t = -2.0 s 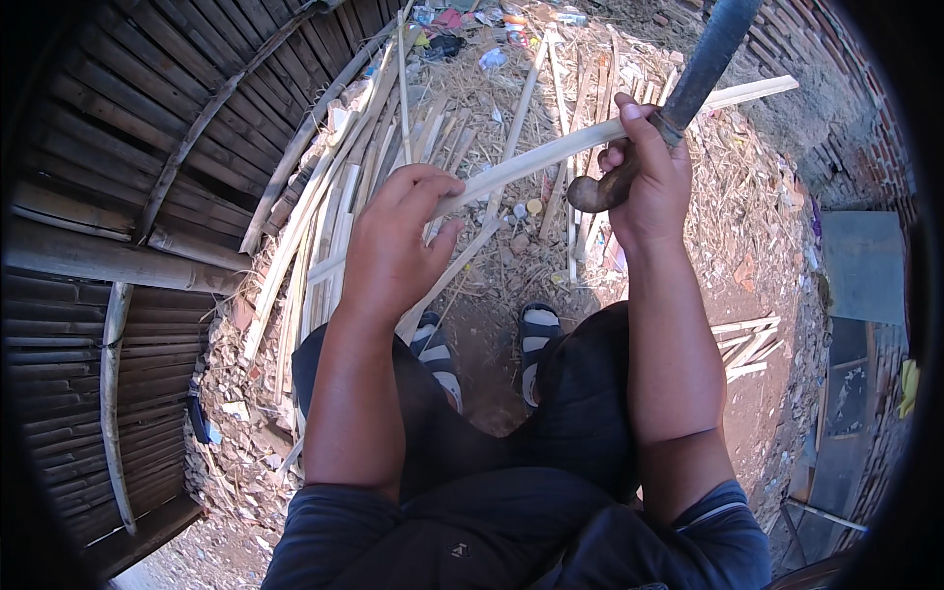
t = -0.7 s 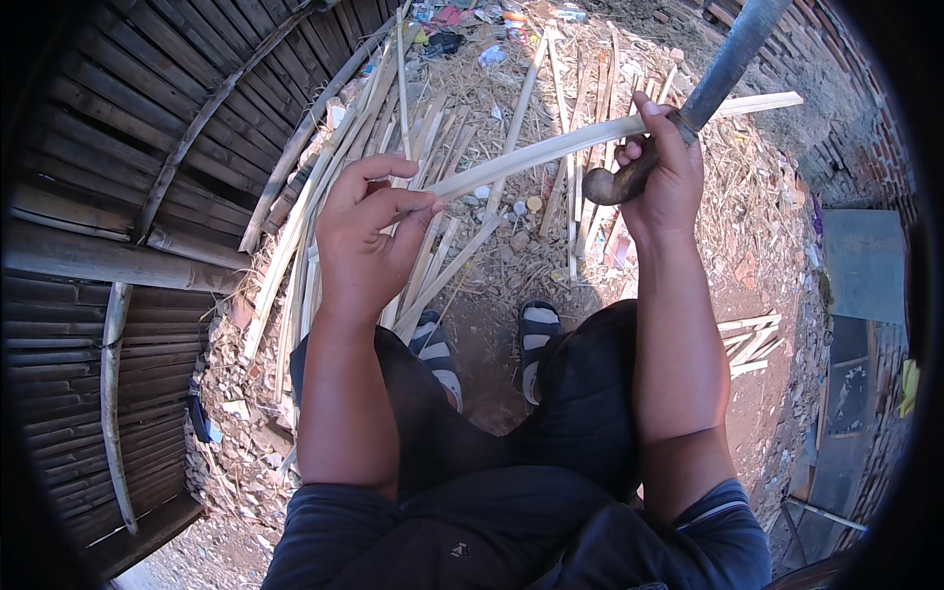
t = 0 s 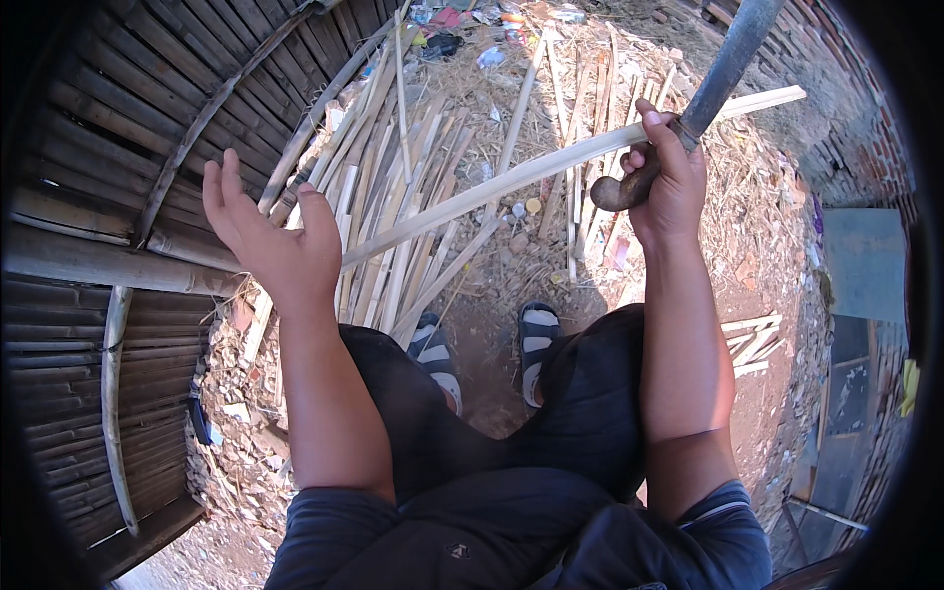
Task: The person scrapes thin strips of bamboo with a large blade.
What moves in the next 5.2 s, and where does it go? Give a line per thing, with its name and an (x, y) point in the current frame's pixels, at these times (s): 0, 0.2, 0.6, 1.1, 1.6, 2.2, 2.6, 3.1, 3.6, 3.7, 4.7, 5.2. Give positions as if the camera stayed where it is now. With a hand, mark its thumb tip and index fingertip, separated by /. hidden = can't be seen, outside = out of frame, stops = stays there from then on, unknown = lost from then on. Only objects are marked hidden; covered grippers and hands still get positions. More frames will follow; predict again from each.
long pale bamboo strip: (549, 164) (559, 159) (552, 155) (519, 136) (443, 90) (434, 116) (436, 108) (455, 109) (455, 113) (455, 115) (468, 119) (463, 120)
machete with wooden handle: (733, 59) (677, 37) (564, 22) (507, 19) (472, 106) (438, 166) (488, 102) (481, 129) (486, 124) (522, 83) (486, 137) (553, 63)
left hand: (310, 178)/(243, 148) (464, 232)/(420, 152) (486, 248)/(458, 194) (445, 206)/(440, 181) (374, 189)/(363, 162) (373, 202)/(363, 170) (362, 200)/(354, 172) (372, 207)/(369, 188) (371, 209)/(374, 196) (368, 212)/(371, 197) (381, 221)/(393, 211) (379, 217)/(383, 201)
right hand: (649, 113)/(649, 113) (590, 125)/(597, 115) (527, 168)/(540, 146) (529, 180)/(545, 150) (556, 191)/(569, 163) (547, 214)/(553, 172) (591, 172)/(605, 137) (593, 175)/(604, 138) (594, 175)/(604, 138) (605, 161)/(624, 130) (588, 182)/(599, 143) (605, 160)/(627, 129)

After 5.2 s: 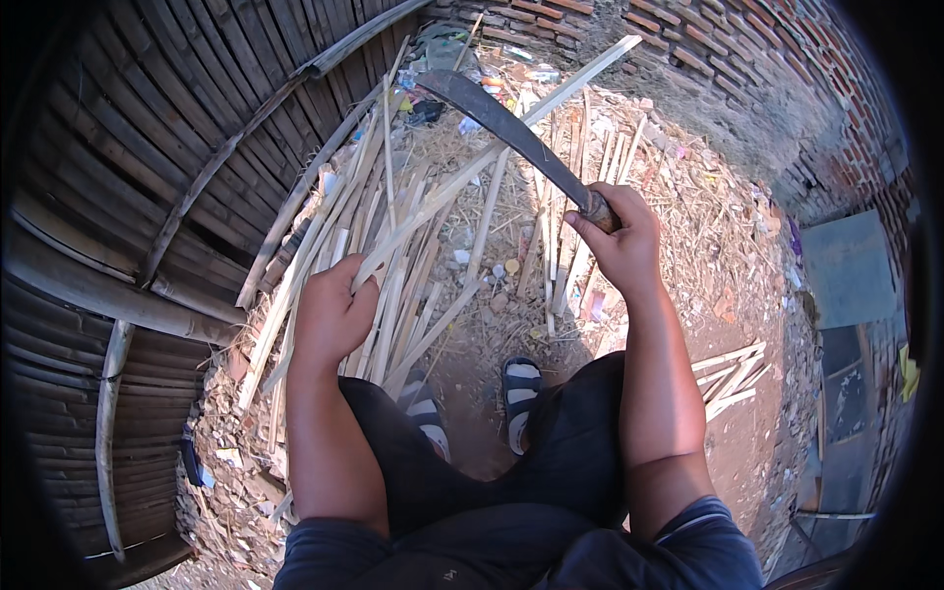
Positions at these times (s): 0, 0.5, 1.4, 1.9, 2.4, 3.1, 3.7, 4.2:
long pale bamboo strip: (443, 193) (435, 195) (429, 200) (426, 201) (434, 201) (437, 198) (426, 205) (425, 203)
machete with wooden handle: (519, 137) (507, 149) (435, 232) (458, 197) (459, 190) (447, 213) (455, 205) (470, 184)
left hand: (370, 280)/(373, 265) (365, 277)/(365, 255) (365, 275)/(361, 253) (366, 274)/(362, 253) (382, 288)/(387, 273) (386, 290)/(385, 271) (369, 278)/(360, 255) (365, 272)/(358, 247)
right hand: (567, 222)/(586, 192) (562, 228)/(577, 197) (531, 261)/(531, 225) (539, 250)/(548, 216) (543, 246)/(552, 212) (537, 256)/(545, 222) (538, 256)/(550, 224) (543, 247)/(554, 218)

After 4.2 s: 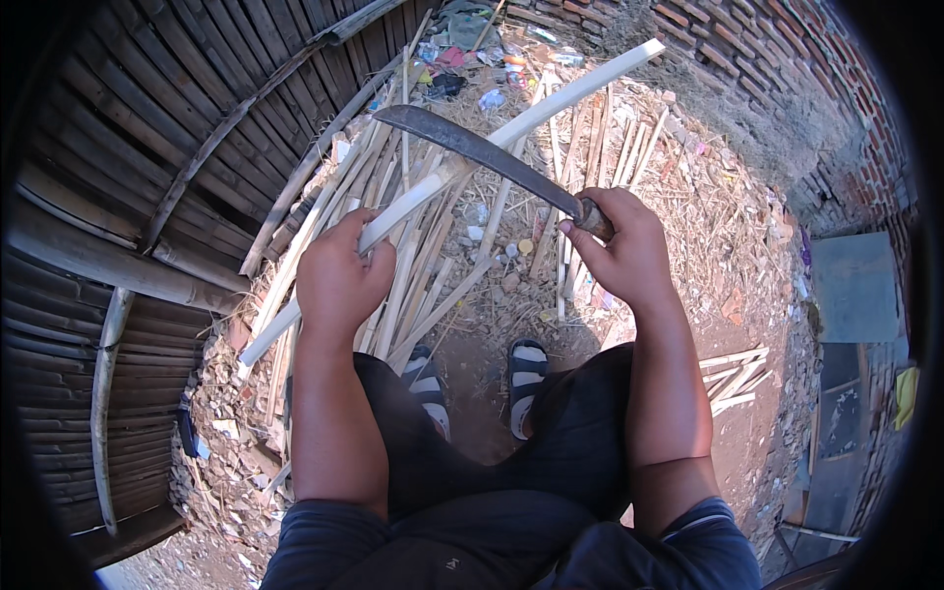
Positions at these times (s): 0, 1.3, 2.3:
long pale bamboo strip: (447, 174) (381, 130) (401, 145)
machete with wooden handle: (496, 158) (515, 133) (561, 104)
left hand: (379, 243)/(373, 216) (349, 218)/(322, 215) (378, 221)/(349, 212)
right hand: (567, 229)/(580, 200) (581, 216)/(598, 186) (590, 196)/(604, 161)

